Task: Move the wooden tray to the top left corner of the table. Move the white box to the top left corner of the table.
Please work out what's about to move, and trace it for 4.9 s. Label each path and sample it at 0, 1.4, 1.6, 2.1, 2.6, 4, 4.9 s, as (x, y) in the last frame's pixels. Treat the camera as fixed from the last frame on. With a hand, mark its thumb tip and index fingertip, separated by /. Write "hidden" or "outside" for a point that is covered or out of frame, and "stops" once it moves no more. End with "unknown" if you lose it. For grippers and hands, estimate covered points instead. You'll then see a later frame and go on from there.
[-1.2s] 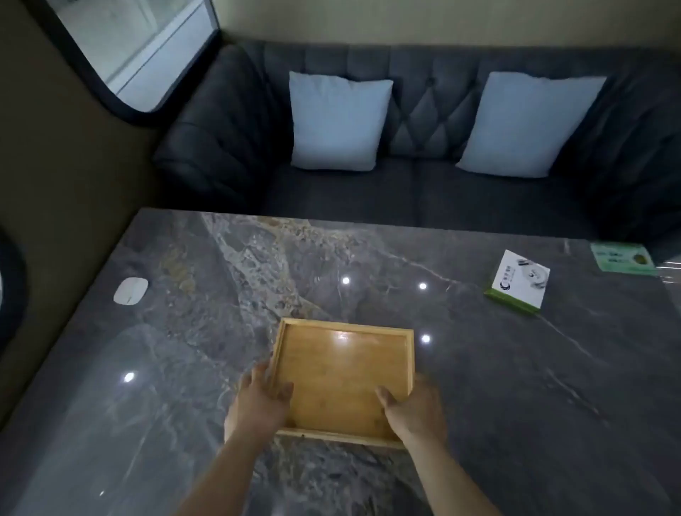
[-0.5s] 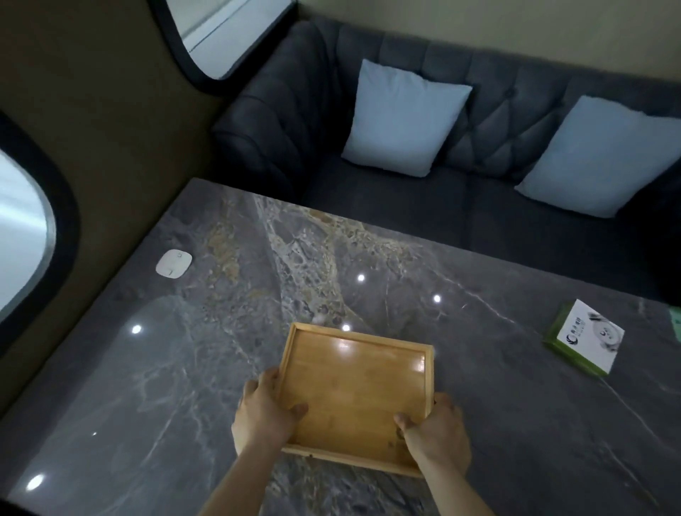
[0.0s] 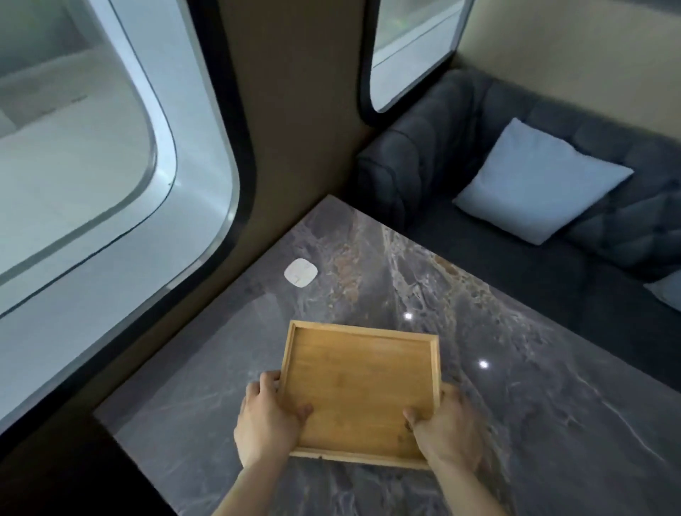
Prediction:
wooden tray: (361, 392) (263, 312) (266, 305) (267, 305) (266, 303) hidden hidden
left hand: (311, 404)/(282, 381) (244, 336)/(203, 347) (281, 349)/(248, 325) (283, 353)/(261, 313) (291, 368)/(265, 326) outside outside
right hand: (406, 407)/(437, 393) (284, 297)/(304, 254) (285, 335)/(292, 282) (297, 328)/(296, 299) (310, 341)/(319, 302) outside outside

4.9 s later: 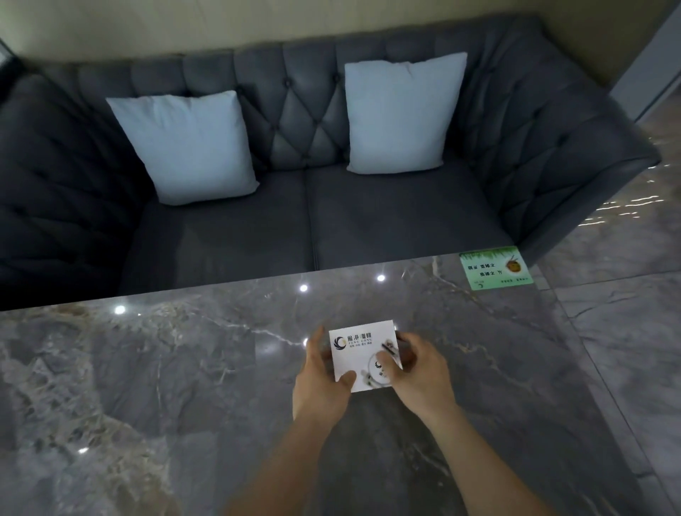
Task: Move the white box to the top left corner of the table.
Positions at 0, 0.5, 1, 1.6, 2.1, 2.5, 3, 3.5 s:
white box with green sides: (365, 356) (306, 378) (93, 423) outside outside outside outside outside
left hand: (351, 376)/(323, 327) (300, 409)/(271, 352) (98, 464)/(67, 403) outside outside outside outside outside
right hand: (381, 359)/(390, 343) (324, 387)/(339, 355) (94, 471)/(125, 395) outside outside outside outside outside

